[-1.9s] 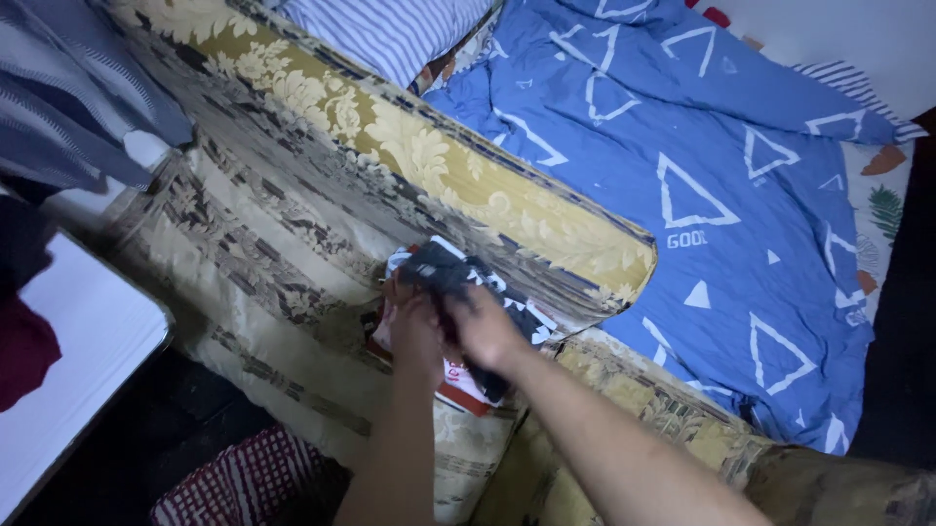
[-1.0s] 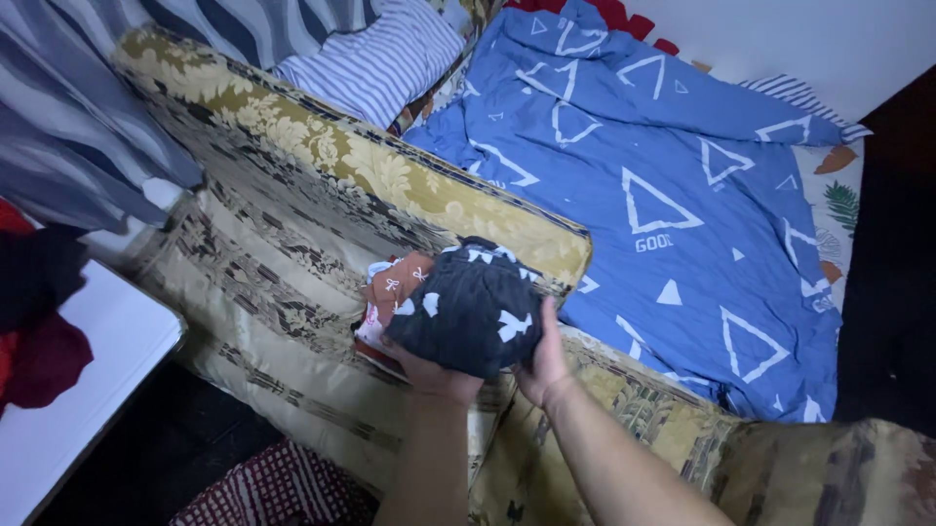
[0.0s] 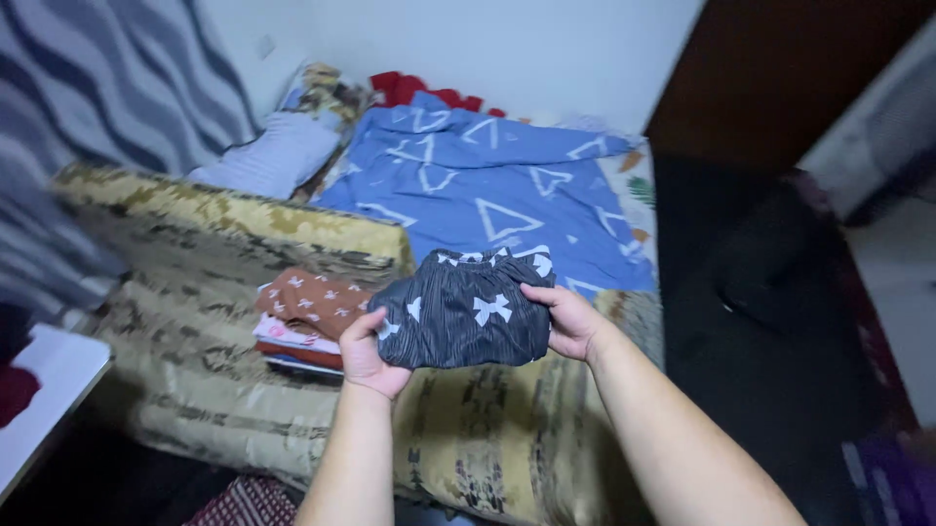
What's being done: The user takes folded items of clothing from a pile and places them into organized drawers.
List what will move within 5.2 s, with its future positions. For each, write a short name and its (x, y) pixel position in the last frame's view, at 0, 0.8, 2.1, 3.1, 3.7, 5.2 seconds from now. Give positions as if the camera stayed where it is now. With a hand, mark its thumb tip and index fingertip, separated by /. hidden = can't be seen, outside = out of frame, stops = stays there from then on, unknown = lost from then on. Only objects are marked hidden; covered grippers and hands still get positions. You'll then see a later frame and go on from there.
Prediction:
black shorts with white bows: (465, 310) outside hidden hidden hidden outside
left hand: (378, 306)/(404, 287) (724, 515)/(762, 465) unknown
right hand: (524, 287)/(503, 287) outside unknown

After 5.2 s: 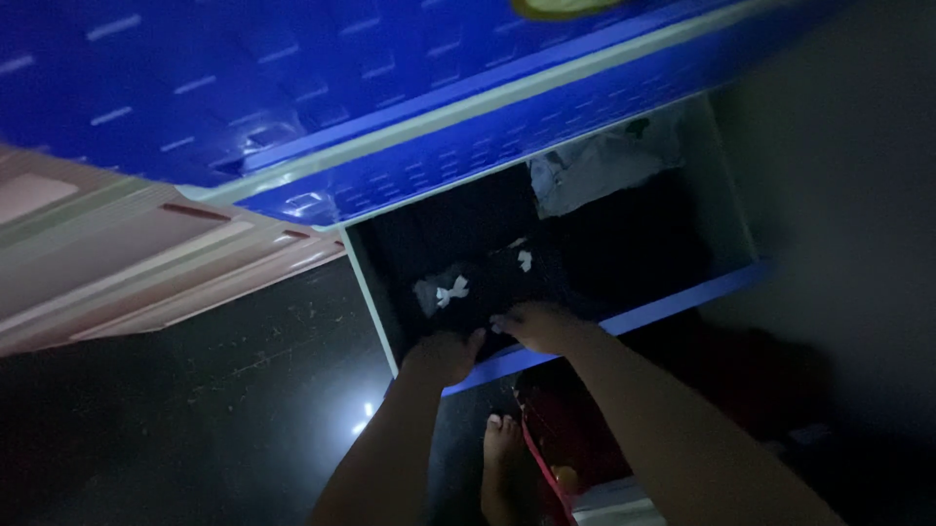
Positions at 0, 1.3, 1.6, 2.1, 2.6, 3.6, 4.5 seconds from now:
black shorts with white bows: (483, 295) (442, 382) (442, 382) hidden hidden hidden hidden
left hand: (478, 330)/(458, 351) outside outside outside outside outside outside
right hand: (504, 320)/(504, 316) outside outside outside outside outside outside

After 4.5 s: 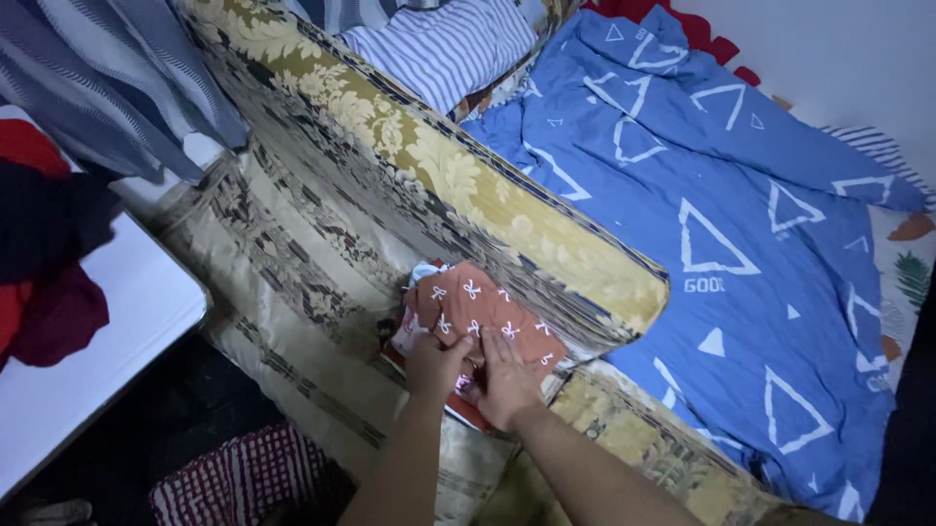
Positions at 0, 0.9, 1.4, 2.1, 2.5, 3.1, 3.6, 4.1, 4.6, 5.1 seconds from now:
brown shorts with white bows: (483, 319) (481, 316) (541, 371) outside outside hidden hidden hidden hidden hidden
left hand: (470, 340)/(453, 339) (470, 323)/(486, 328) (459, 341)/(520, 296) outside/(780, 525) outside unknown
right hand: (471, 395)/(488, 328) (506, 351)/(491, 318) (617, 356)/(633, 329) outside outside unknown

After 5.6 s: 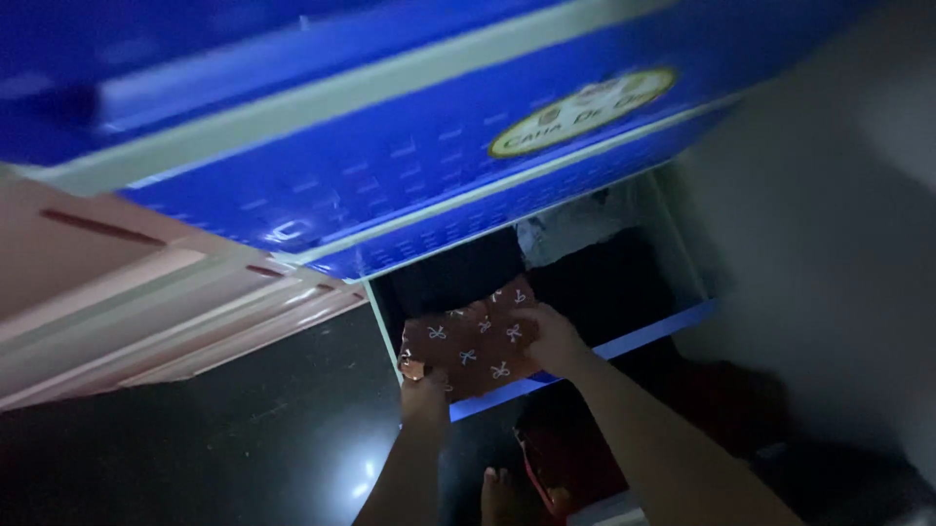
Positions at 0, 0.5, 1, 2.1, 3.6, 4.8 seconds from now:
brown shorts with white bows: (471, 345) (482, 324) (491, 330) (518, 318) stops
left hand: (442, 371)/(441, 361) (463, 348)/(446, 329) (466, 355)/(463, 345) outside outside outside
right hand: (529, 352)/(513, 316) (525, 332)/(518, 298) (521, 334)/(529, 310) outside outside outside

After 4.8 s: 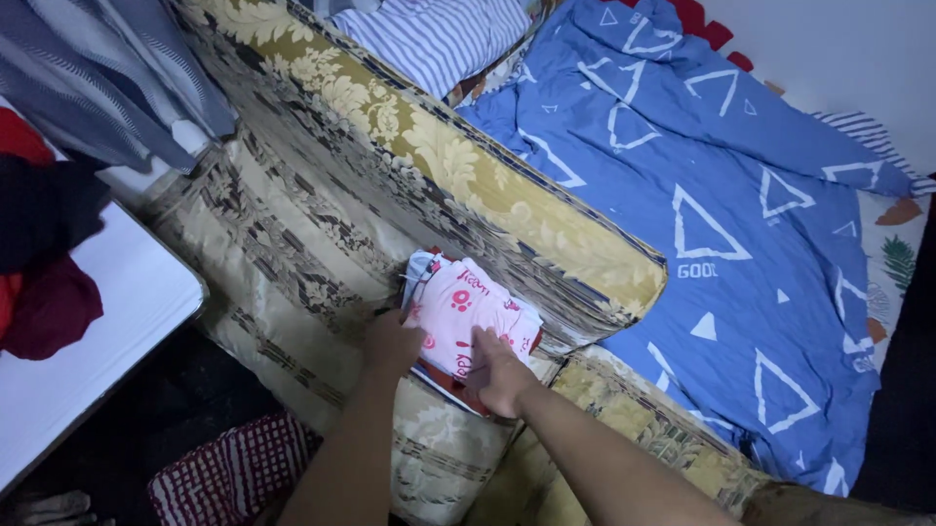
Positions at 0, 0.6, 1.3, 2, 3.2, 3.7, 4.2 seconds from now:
pink printed shorts: (471, 317) (489, 313) (660, 409) outside hidden hidden hidden
left hand: (424, 333)/(415, 324) (462, 314)/(470, 302) (541, 351)/(601, 318) outside unknown
right hand: (473, 392)/(476, 328) (488, 320)/(483, 308) (695, 375)/(634, 357) outside unknown

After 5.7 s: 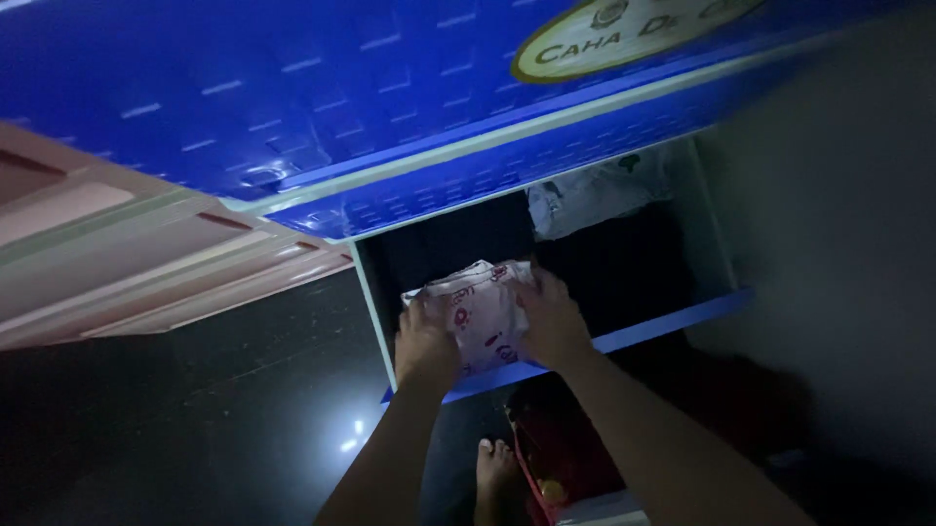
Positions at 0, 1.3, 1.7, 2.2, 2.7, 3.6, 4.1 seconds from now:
pink printed shorts: (477, 316) (461, 372) (461, 372) hidden hidden hidden hidden
left hand: (450, 337)/(445, 291) outside outside outside outside outside outside
right hand: (520, 328)/(511, 284) outside outside outside outside outside outside

